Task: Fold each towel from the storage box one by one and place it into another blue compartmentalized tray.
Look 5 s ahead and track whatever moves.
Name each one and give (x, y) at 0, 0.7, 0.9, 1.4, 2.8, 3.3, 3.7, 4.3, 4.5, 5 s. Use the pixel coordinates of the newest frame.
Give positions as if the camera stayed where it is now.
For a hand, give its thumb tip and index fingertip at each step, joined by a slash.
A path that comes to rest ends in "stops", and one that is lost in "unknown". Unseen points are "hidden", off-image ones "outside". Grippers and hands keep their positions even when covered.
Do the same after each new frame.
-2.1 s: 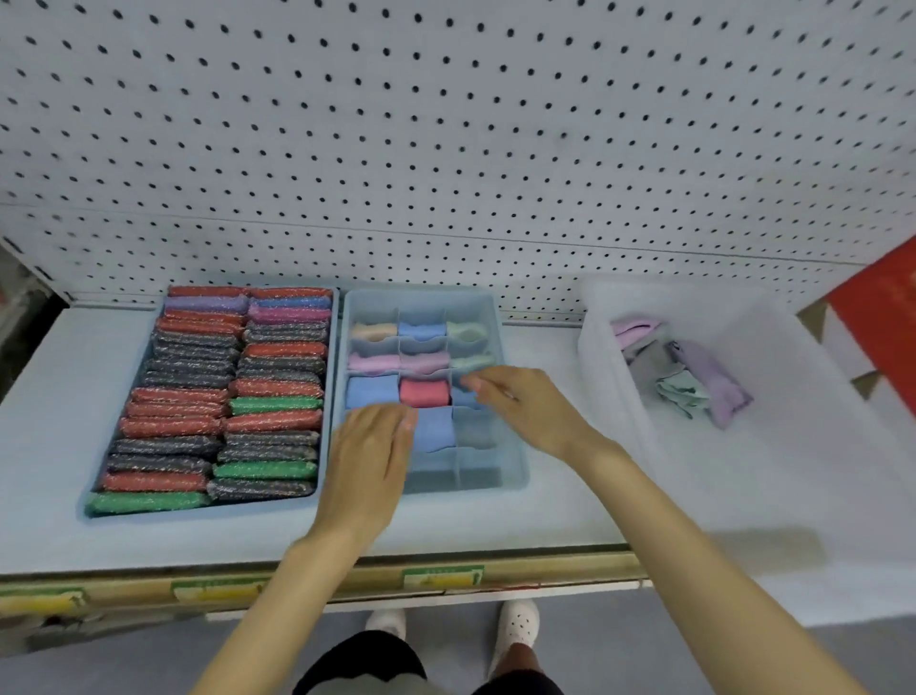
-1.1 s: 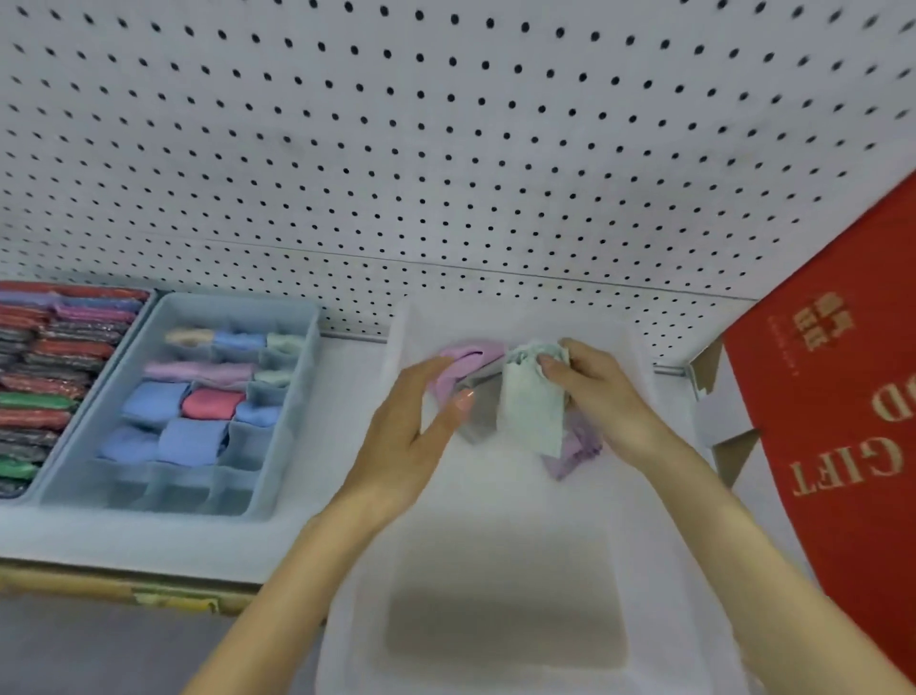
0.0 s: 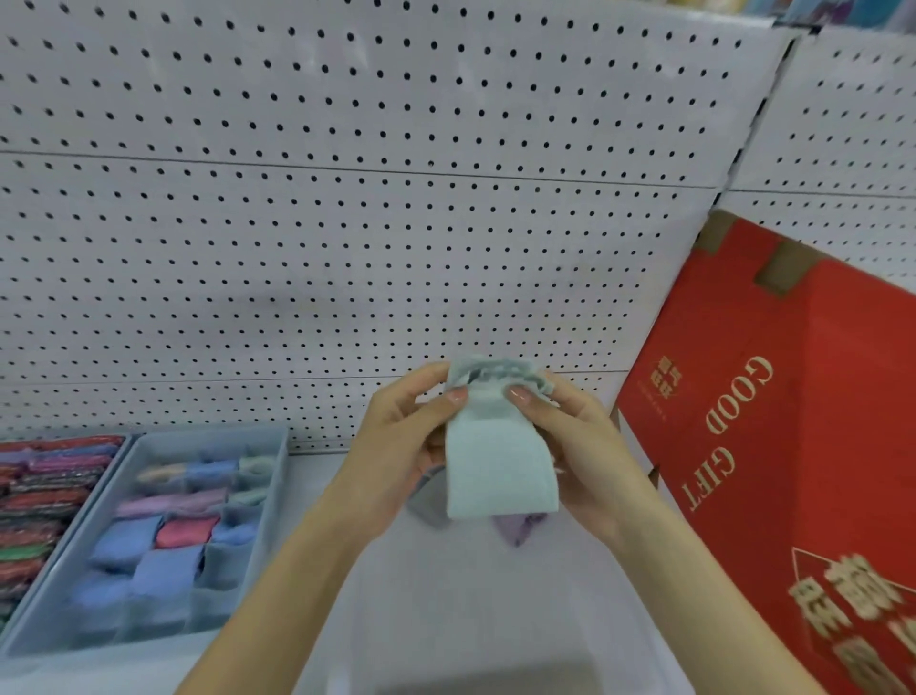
mint green towel: (498, 444) (499, 485) (499, 491) (350, 523) (214, 575) stops
pink towel: (413, 454) (413, 454) (413, 454) (413, 454) (413, 454) (413, 454) (413, 454) (440, 422) (466, 458) (467, 452)
left hand: (465, 392)/(491, 381) (481, 459)/(482, 446) (484, 454)/(501, 459) (349, 535)/(323, 511) (58, 572)/(85, 597) (298, 487)/(325, 484) (386, 471)/(394, 474) (451, 423)/(427, 403) (469, 414)/(462, 411) (466, 393)/(474, 393)
right hand: (503, 395)/(487, 386) (509, 459)/(506, 452) (518, 472)/(495, 452) (352, 517)/(349, 501) (242, 556)/(227, 578) (419, 486)/(398, 470) (430, 436)/(438, 422) (458, 396)/(455, 407) (473, 419)/(463, 435) (496, 393)/(495, 376)

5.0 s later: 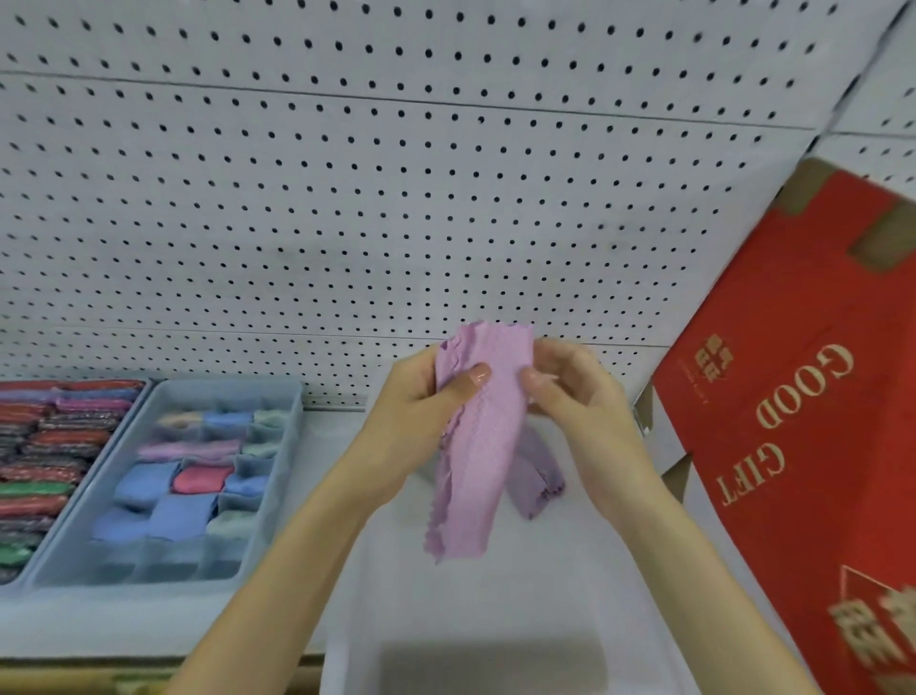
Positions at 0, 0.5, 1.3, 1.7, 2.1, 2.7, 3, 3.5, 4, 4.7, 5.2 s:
pink towel: (478, 433) (468, 467) (464, 417) (481, 405) (500, 401) (492, 418) (492, 384) (457, 371) (433, 372) (440, 460) (394, 490)
left hand: (479, 370)/(489, 370) (478, 390)/(497, 361) (452, 300)/(506, 319) (496, 316)/(521, 305) (481, 339)/(505, 325) (476, 375)/(487, 351) (435, 351)/(476, 383) (471, 364)/(471, 317) (444, 357)/(455, 357) (440, 431)/(472, 437) (395, 465)/(416, 460)
right hand: (513, 373)/(514, 352) (498, 383)/(510, 353) (476, 323)/(492, 318) (477, 299)/(503, 292) (510, 292)/(483, 320) (499, 354)/(490, 345) (531, 369)/(517, 377) (478, 329)/(500, 310) (463, 386)/(480, 384) (467, 456)/(469, 470) (401, 491)/(411, 487)

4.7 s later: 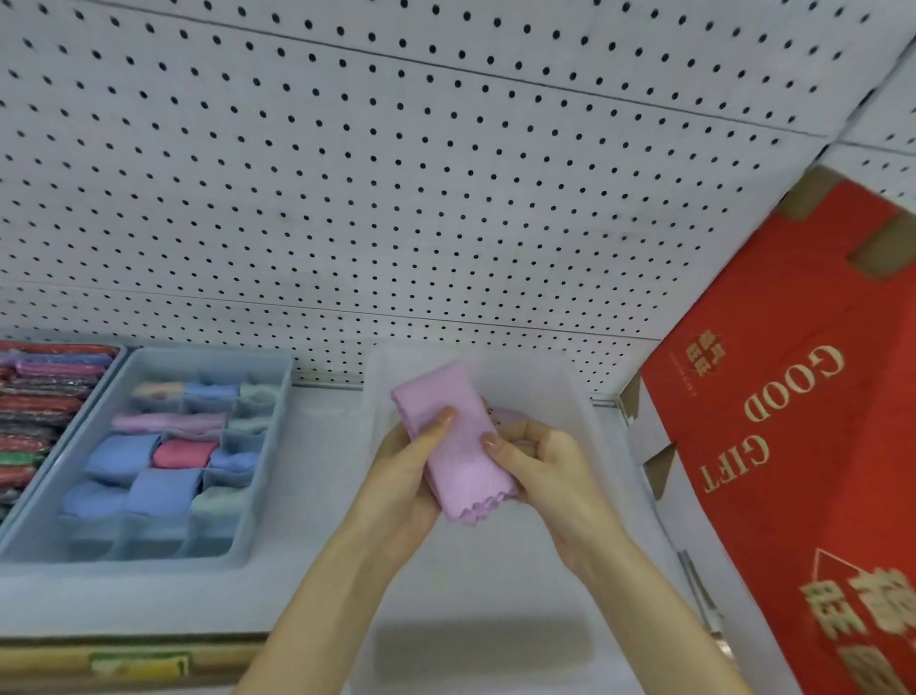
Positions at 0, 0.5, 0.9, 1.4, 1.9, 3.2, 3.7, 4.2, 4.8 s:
pink towel: (454, 441) (407, 470) (379, 494) (330, 483) (263, 527) (195, 510) (93, 521) (77, 507) (59, 540)
left hand: (460, 412)/(489, 419) (414, 445)/(433, 441) (340, 486)/(361, 476) (332, 524)/(327, 443) (252, 501)/(281, 489) (185, 486)/(205, 488) (65, 522)/(101, 510) outside outside/(24, 495)
right hand: (481, 438)/(482, 452) (417, 471)/(425, 468) (407, 482)/(385, 482) (340, 527)/(339, 459) (288, 543)/(265, 454) (216, 501)/(211, 489) (101, 513)/(110, 498) (74, 505)/(84, 501) (45, 542)/(47, 547)

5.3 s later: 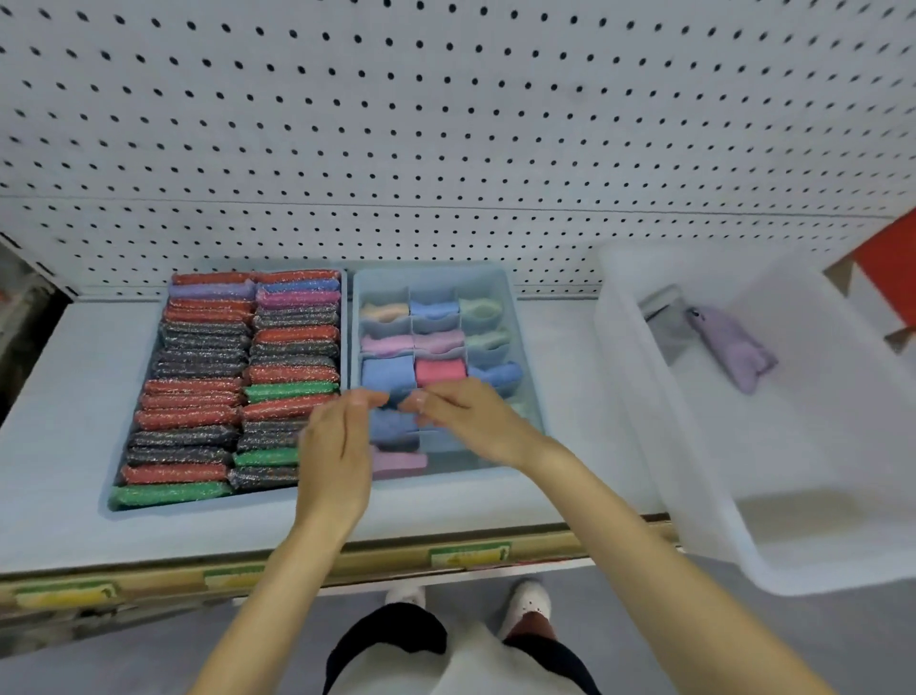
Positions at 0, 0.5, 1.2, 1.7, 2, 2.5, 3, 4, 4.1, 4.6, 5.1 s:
gray towel: (667, 322) (667, 322) (667, 322) (660, 343) (659, 342) (850, 255) outside outside outside outside outside
left hand: (355, 393)/(391, 397) (711, 346)/(721, 339) (732, 351)/(708, 365) (731, 348)/(713, 365) (737, 346)/(713, 373) (826, 260)/(771, 198) outside outside outside outside outside
right hand: (412, 397)/(406, 421) (769, 361)/(760, 357) (734, 312)/(730, 305) (659, 323)/(674, 314) (658, 324)/(672, 305) (807, 231)/(800, 242) outside outside outside outside outside

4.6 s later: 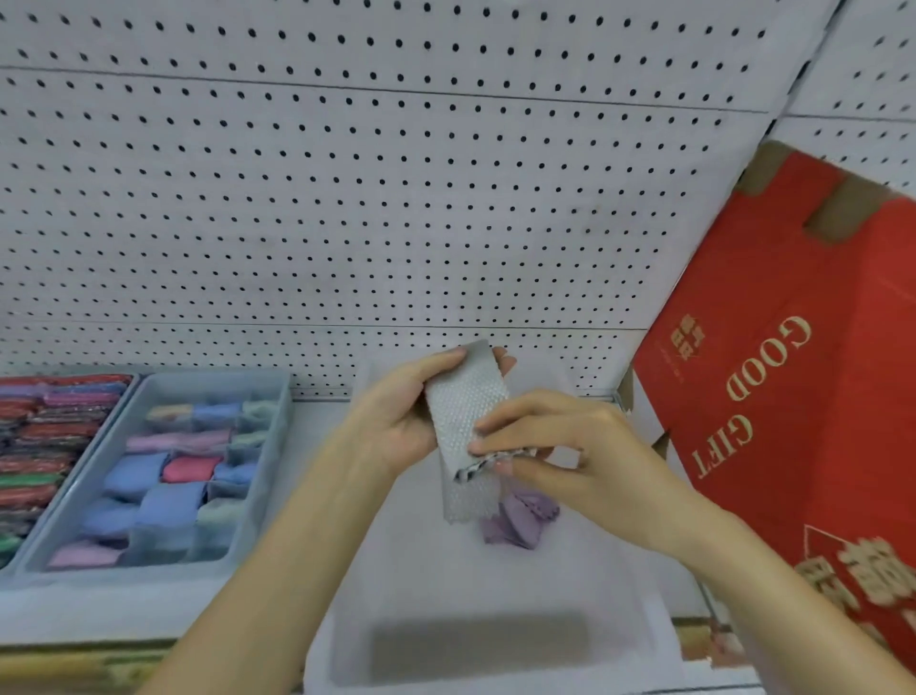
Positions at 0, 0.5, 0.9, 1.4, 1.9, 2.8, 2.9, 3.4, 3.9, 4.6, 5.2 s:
gray towel: (469, 427) (484, 387) (475, 422) (468, 407) (445, 420) (126, 548) (82, 547) (127, 539) (114, 554) (147, 553) (147, 553)
purple towel: (521, 516) (521, 516) (521, 516) (521, 516) (521, 516) (521, 516) (521, 516) (521, 516) (521, 516) (521, 516) (495, 500)
left hand: (473, 359)/(500, 360) (511, 338)/(528, 299) (474, 405)/(487, 403) (434, 420)/(455, 409) (437, 454)/(439, 395) (123, 554)/(101, 534) (80, 556)/(57, 539) (29, 521)/(68, 530) (20, 513)/(70, 530) (357, 475)/(386, 492) (404, 451)/(418, 463)
right hand: (494, 460)/(468, 442) (483, 412)/(477, 385) (475, 414)/(467, 401) (480, 435)/(466, 419) (454, 455)/(456, 388) (126, 550)/(144, 535) (78, 556)/(98, 546) (138, 533)/(148, 527) (116, 545)/(141, 555) (473, 467)/(471, 469) (506, 475)/(514, 448)

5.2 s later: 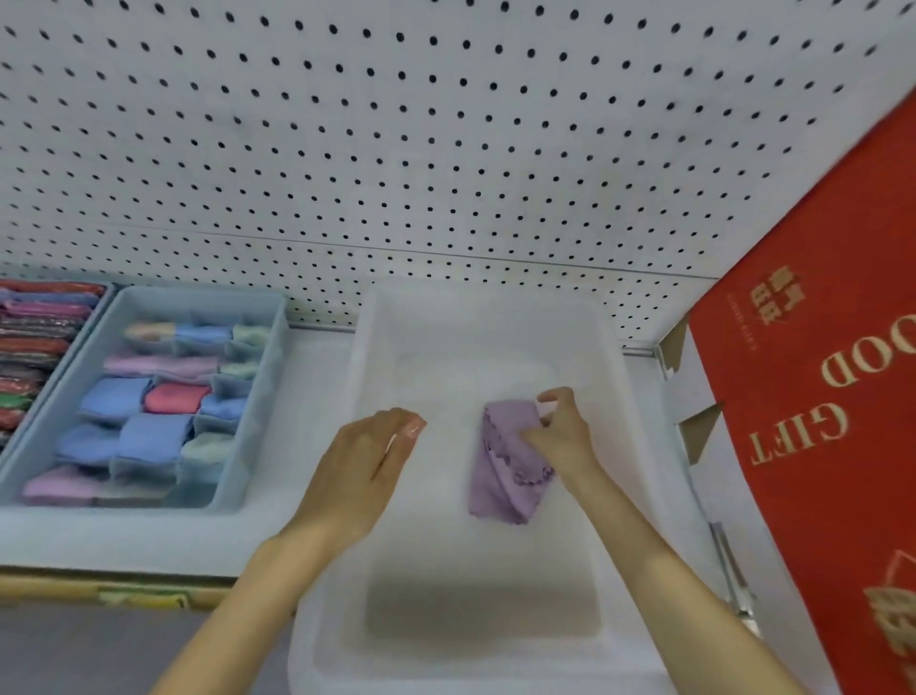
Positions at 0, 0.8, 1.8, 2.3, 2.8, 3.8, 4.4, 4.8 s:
purple towel: (511, 460) (469, 365) (420, 501) (474, 376) (437, 448) (543, 406) (517, 425) (476, 367)
left hand: (412, 417)/(428, 424) (539, 292)/(478, 279) (478, 288)/(509, 244) (495, 176)/(558, 206) (364, 216)/(359, 272) (522, 79)/(705, 26) (575, 140)/(657, 106) (460, 111)/(563, 90)
right hand: (525, 434)/(537, 404) (535, 332)/(548, 272) (522, 260)/(521, 208) (497, 271)/(504, 242) (795, 307)/(745, 295) (589, 1)/outside (559, 51)/(587, 19) (615, 241)/(643, 272)

